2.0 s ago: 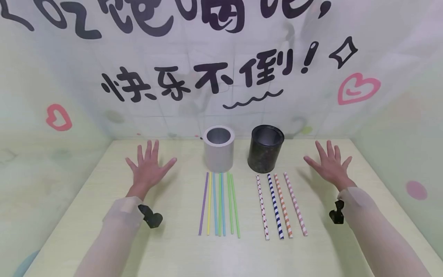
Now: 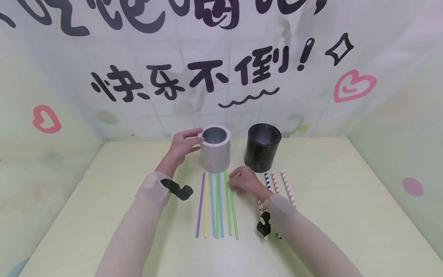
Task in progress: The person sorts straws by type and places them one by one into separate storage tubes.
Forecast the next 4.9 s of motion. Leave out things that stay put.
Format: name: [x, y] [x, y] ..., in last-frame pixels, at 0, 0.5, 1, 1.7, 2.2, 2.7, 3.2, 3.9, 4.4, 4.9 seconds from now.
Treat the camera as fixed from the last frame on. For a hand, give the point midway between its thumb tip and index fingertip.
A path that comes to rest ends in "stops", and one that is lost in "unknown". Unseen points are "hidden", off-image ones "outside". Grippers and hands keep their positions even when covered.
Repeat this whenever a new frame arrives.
green plastic straw: [233, 206] [233, 206] [233, 206] [235, 206] [234, 207] [237, 205] [234, 172] [223, 122] [219, 102] [215, 136]
right hand: [223, 180] [223, 181] [223, 181] [224, 182] [224, 182] [224, 177] [224, 144] [213, 97] [215, 81] [208, 116]

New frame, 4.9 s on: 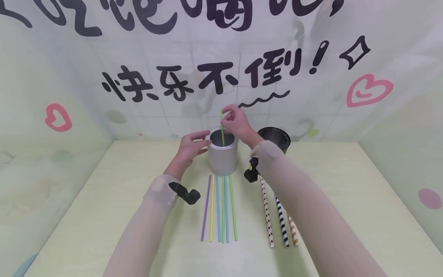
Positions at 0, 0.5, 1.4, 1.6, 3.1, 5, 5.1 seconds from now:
right hand: [216, 118] [211, 128] [217, 123] [220, 122] [226, 176] [224, 182] [224, 182]

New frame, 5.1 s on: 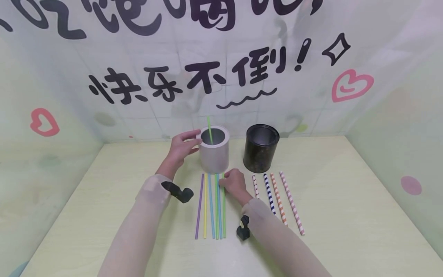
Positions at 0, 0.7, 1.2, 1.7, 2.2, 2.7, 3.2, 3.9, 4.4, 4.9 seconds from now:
green plastic straw: [224, 205] [231, 196] [233, 171] [232, 136] [222, 103] [217, 121] [219, 136] [213, 139] stops
right hand: [216, 180] [221, 168] [225, 142] [224, 108] [217, 77] [210, 94] [213, 116] [206, 124] stops

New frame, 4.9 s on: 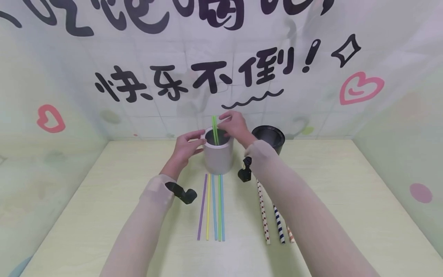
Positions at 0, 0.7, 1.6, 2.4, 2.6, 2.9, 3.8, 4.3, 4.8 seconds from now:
blue plastic straw: [223, 208] [223, 208] [223, 208] [223, 208] [223, 208] [224, 208] [228, 208] [232, 185] [230, 140]
right hand: [213, 123] [218, 143] [215, 182] [217, 183] [217, 183] [217, 183] [218, 182] [227, 156] [224, 112]

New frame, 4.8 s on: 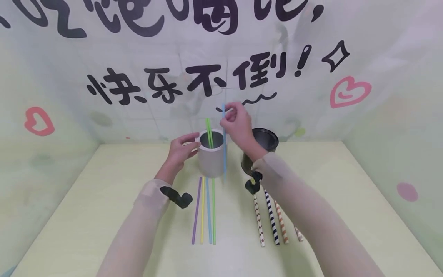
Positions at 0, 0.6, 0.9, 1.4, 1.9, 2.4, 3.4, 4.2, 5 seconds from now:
blue plastic straw: [225, 142] [219, 108] [218, 126] [216, 141] stops
right hand: [219, 114] [212, 86] [212, 104] [209, 125] [207, 126] [206, 127] [213, 150] [211, 175] [209, 183]

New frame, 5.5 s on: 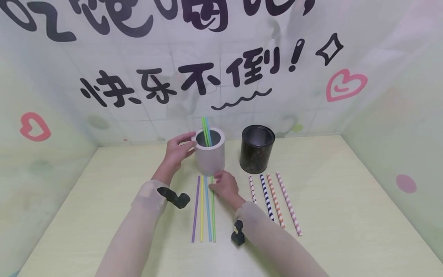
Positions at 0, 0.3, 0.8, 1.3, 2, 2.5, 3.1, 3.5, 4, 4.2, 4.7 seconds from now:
green plastic straw: [213, 209] [216, 209] [214, 209] [216, 208] [222, 193] [226, 168] [217, 121] [216, 108] [214, 133] [215, 139] [210, 141]
right hand: [206, 182] [206, 182] [206, 182] [207, 181] [213, 163] [220, 134] [208, 91] [208, 82] [207, 111] [209, 118] [204, 125]

